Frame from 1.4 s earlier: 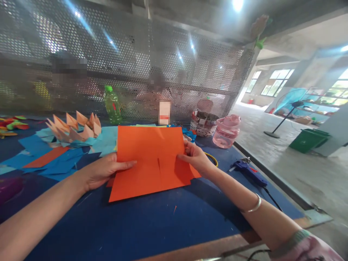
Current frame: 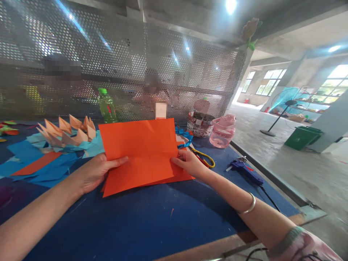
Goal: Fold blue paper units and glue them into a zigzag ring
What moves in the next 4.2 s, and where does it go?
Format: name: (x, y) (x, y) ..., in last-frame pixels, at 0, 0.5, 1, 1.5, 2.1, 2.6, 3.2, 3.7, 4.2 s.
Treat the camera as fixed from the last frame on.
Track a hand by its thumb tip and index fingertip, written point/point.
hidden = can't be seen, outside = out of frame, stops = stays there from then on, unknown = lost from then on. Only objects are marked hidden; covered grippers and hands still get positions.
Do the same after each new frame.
orange paper sheet with slits: (141, 155) (141, 155) (140, 154) (143, 151) (142, 136) (130, 137) (140, 139) (146, 139) (147, 141)
left hand: (130, 156)/(133, 151) (130, 155)/(132, 151) (130, 155)/(131, 151) (125, 147)/(131, 149) (157, 167)/(164, 157) (152, 162)/(155, 160) (148, 163)/(154, 158) (146, 160)/(150, 154) (145, 159)/(149, 153)
right hand: (169, 160)/(169, 159) (169, 159)/(166, 157) (169, 161)/(166, 159) (170, 159)/(170, 162) (166, 159)/(164, 162) (159, 165)/(159, 170) (161, 165)/(164, 171) (159, 167)/(163, 173) (158, 169)/(158, 174)

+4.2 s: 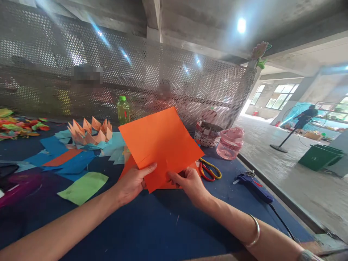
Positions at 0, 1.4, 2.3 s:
orange paper sheet with slits: (160, 146) (126, 127) (139, 137)
red and yellow scissors: (207, 168) (207, 168) (191, 186)
left hand: (157, 162)/(160, 157) (135, 145)/(137, 137) (140, 152)/(141, 142)
right hand: (168, 173)/(168, 178) (234, 181)/(231, 183) (188, 199)/(182, 178)

